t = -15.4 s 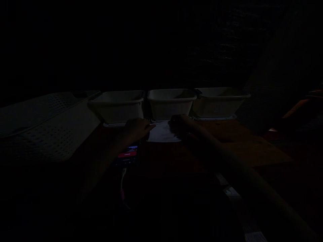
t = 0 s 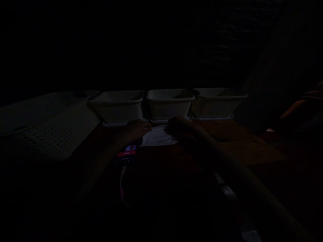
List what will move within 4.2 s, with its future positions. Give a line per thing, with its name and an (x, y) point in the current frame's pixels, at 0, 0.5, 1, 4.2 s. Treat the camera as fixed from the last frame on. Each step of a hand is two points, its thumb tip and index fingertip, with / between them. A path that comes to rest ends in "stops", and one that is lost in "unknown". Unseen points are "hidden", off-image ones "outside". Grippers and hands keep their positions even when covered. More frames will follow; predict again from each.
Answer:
left hand: (151, 129)/(152, 128) (150, 128)/(151, 127) (151, 128)/(153, 126) (156, 140)/(159, 137)

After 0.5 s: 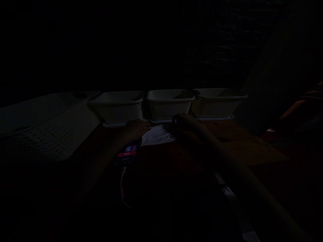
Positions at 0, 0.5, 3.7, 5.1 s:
left hand: (150, 128)/(151, 127) (151, 129)/(153, 127) (156, 140)/(159, 137) (156, 140)/(159, 137)
right hand: (175, 125)/(173, 124) (169, 131)/(166, 132) (180, 126)/(177, 126) unknown

